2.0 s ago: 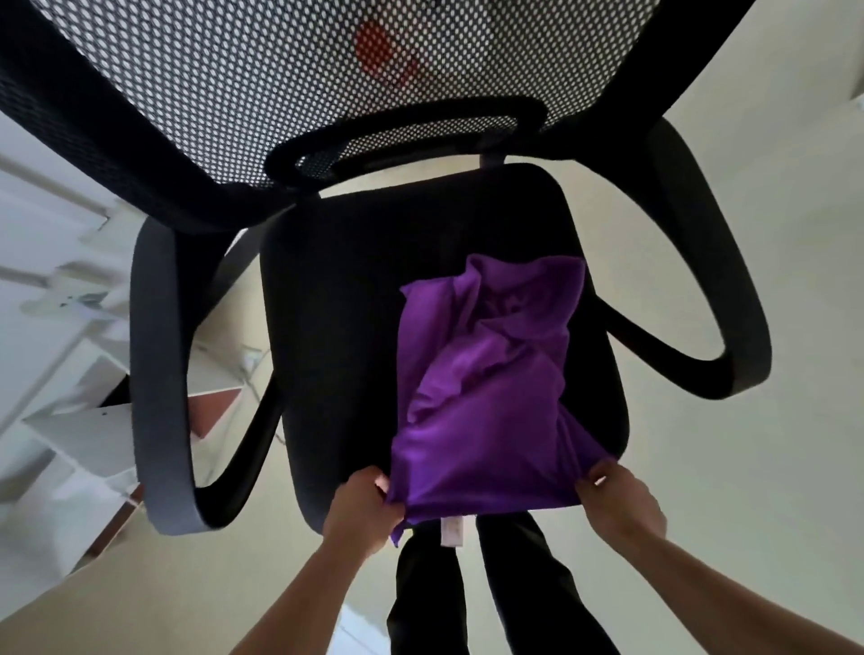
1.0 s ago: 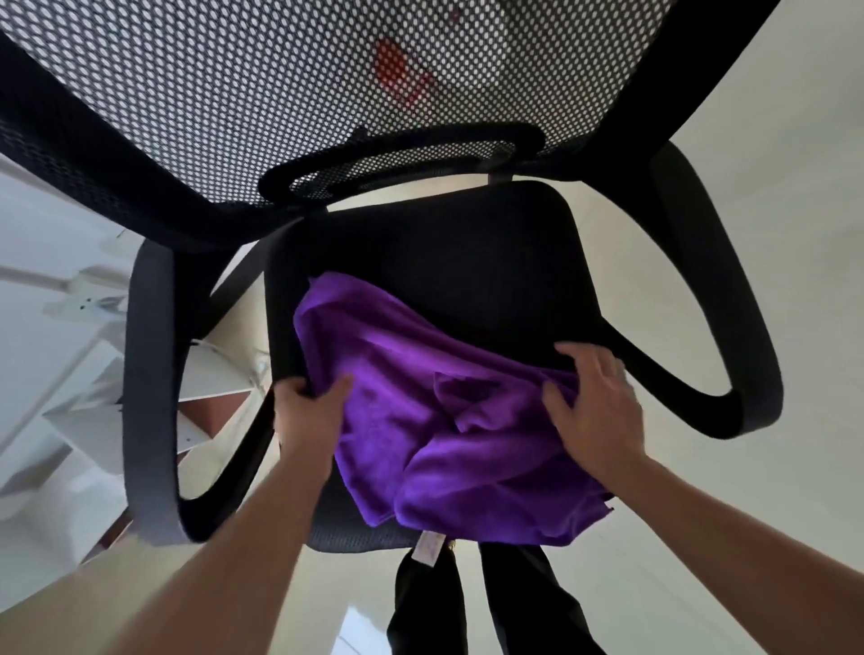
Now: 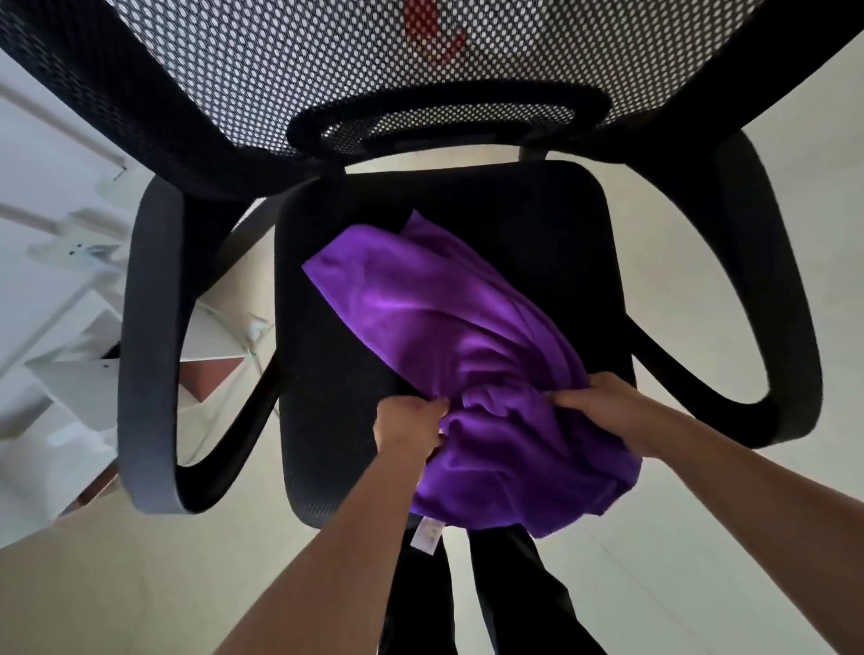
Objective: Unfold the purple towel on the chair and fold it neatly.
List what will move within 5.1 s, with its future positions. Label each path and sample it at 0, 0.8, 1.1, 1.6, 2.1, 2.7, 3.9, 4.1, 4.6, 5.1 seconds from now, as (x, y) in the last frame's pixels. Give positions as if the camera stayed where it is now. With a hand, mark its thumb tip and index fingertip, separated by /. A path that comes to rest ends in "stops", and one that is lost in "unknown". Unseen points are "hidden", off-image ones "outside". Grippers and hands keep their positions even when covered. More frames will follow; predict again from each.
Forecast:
purple towel: (486, 385) (439, 408) (433, 408) (449, 364) (448, 345) (447, 359) (450, 398) (456, 423) (457, 387) (456, 399)
left hand: (454, 397)/(444, 420) (334, 404)/(325, 404) (347, 314)/(328, 320) (334, 247)/(313, 249) (318, 205)/(312, 225) (343, 396)/(321, 410) (388, 530)/(383, 518) (353, 559)/(350, 559) (325, 403)/(316, 423) (385, 526)/(367, 544)
right hand: (536, 402)/(541, 396) (521, 384)/(547, 365) (453, 303)/(463, 312) (563, 236)/(570, 264) (562, 199)/(576, 220) (564, 367)/(576, 383) (561, 558)/(549, 546) (587, 590)/(570, 567) (594, 387)/(599, 379) (591, 508)/(607, 513)

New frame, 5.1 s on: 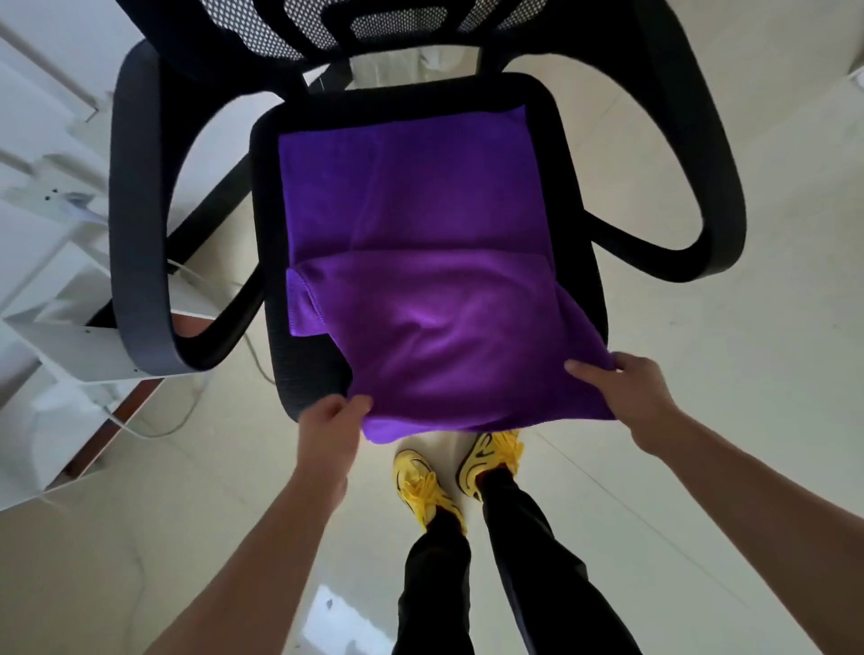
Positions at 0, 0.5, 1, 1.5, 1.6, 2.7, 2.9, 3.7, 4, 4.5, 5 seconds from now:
purple towel: (432, 277) (422, 239) (439, 267) (475, 481) (489, 512) (478, 519) (463, 412) (439, 270) stops
left hand: (374, 398)/(358, 416) (346, 306)/(321, 321) (319, 386)/(318, 407) outside outside (210, 541)/(212, 614) (186, 331)/(196, 385) (276, 142)/(296, 151) (284, 146)/(299, 153) (319, 308)/(314, 319) (321, 389)/(307, 420)
right hand: (563, 367)/(579, 373) (536, 287)/(548, 297) (608, 348)/(605, 377) (658, 613)/(668, 647) (659, 638)/outside (776, 437)/(789, 502) (767, 265)/(770, 337) (557, 113)/(549, 125) (528, 121)/(515, 127) (561, 230)/(559, 246) (573, 345)/(598, 375)

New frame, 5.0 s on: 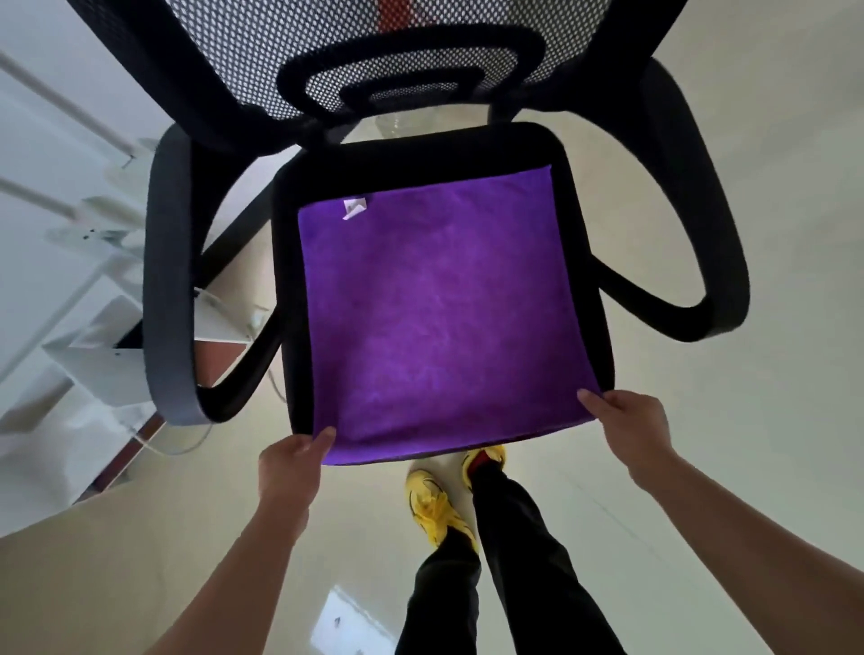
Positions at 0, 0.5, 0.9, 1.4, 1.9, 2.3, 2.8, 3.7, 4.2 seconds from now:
purple towel: (443, 317) (444, 335) (445, 333) (450, 329) (444, 332) (442, 335) (447, 351) (443, 284) (434, 282)
left hand: (332, 431)/(318, 461) (332, 456)/(325, 481) (392, 301)/(382, 277) (368, 250)/(328, 218) (409, 386)/(387, 352) (369, 439)/(338, 403) (355, 472)/(345, 483) (301, 257)/(309, 253) (395, 252)/(386, 233)
right hand: (579, 395)/(603, 427) (584, 414)/(612, 444) (487, 295)/(494, 262) (521, 231)/(539, 190) (477, 369)/(479, 327) (559, 400)/(587, 360) (576, 434)/(586, 442) (561, 206)/(551, 208) (447, 258)/(439, 234)

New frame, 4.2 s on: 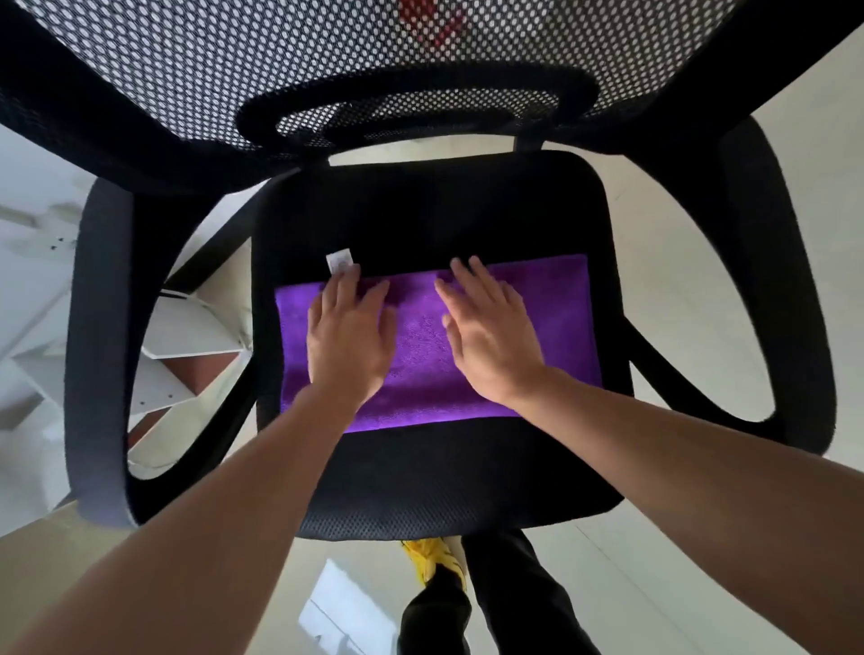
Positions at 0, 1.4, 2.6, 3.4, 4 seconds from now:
purple towel: (435, 344) (440, 349) (377, 365) (384, 360) (387, 359)
left hand: (390, 309)/(383, 281) (384, 426)/(370, 306) (206, 395)/(219, 360) (366, 430)/(347, 325) (370, 427)/(350, 323)
right hand: (452, 318)/(445, 285) (534, 339)/(562, 330) (331, 366)/(339, 335) (432, 288)/(425, 288) (419, 400)/(450, 401)

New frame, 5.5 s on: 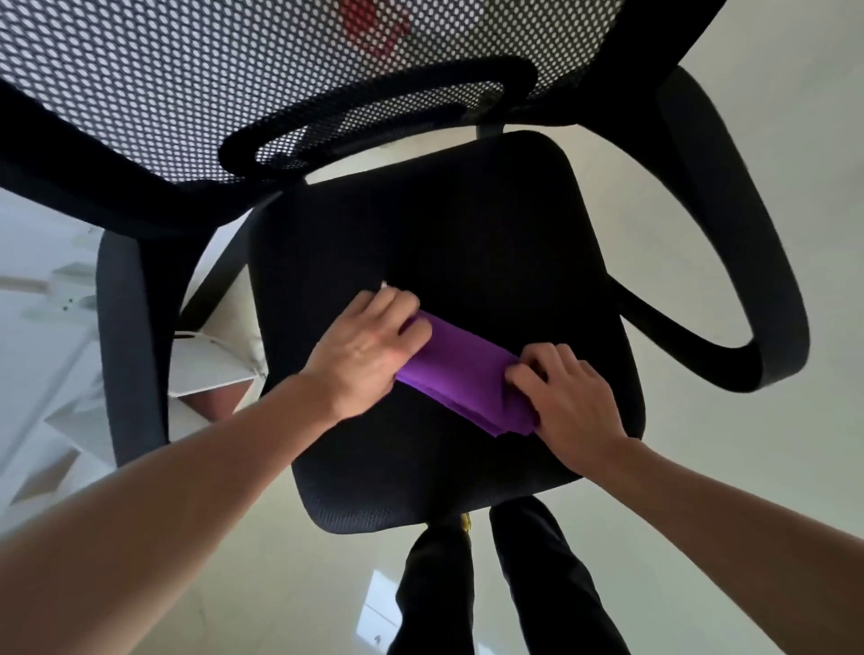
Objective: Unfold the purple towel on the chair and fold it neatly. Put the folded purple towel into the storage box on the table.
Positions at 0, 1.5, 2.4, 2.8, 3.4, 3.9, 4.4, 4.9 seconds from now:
purple towel: (462, 374) (447, 363) outside hidden hidden hidden hidden hidden
left hand: (372, 361)/(402, 333) (420, 385)/(432, 327) (812, 481)/(814, 453) unknown
right hand: (533, 405)/(516, 375) (464, 389)/(485, 340) outside outside unknown

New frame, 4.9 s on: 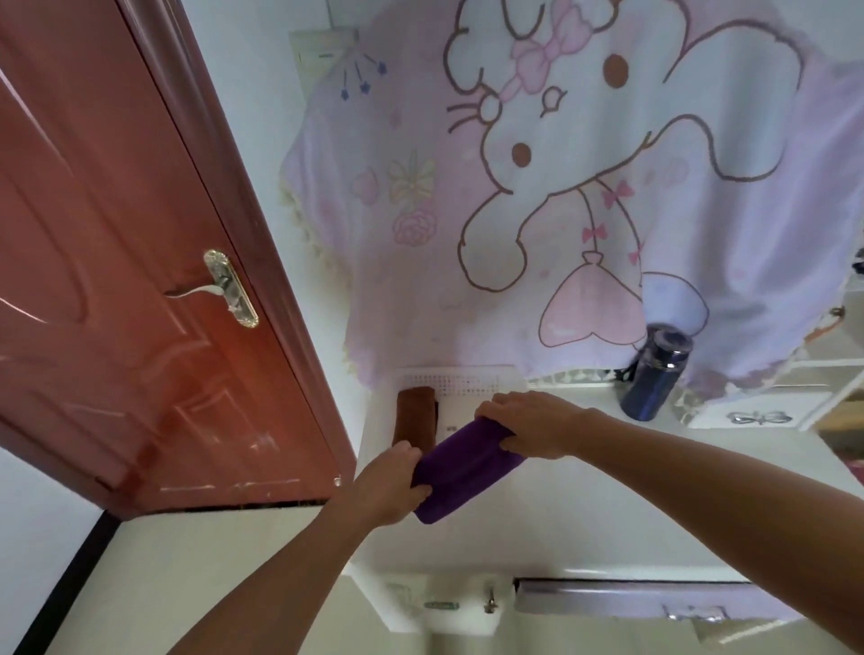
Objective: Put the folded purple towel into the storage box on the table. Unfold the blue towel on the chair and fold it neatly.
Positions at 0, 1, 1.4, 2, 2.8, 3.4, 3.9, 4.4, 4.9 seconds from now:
purple towel: (467, 467) (457, 404) (455, 396) (452, 413) (455, 415) hidden hidden hidden hidden
left hand: (429, 486)/(428, 470) (452, 440)/(439, 437) (473, 447)/(469, 451) (479, 456)/(467, 455) outside unknown
right hand: (498, 437)/(476, 415) (451, 395)/(442, 392) (463, 391)/(448, 382) (456, 407)/(438, 391) (296, 592)/(291, 587) unknown

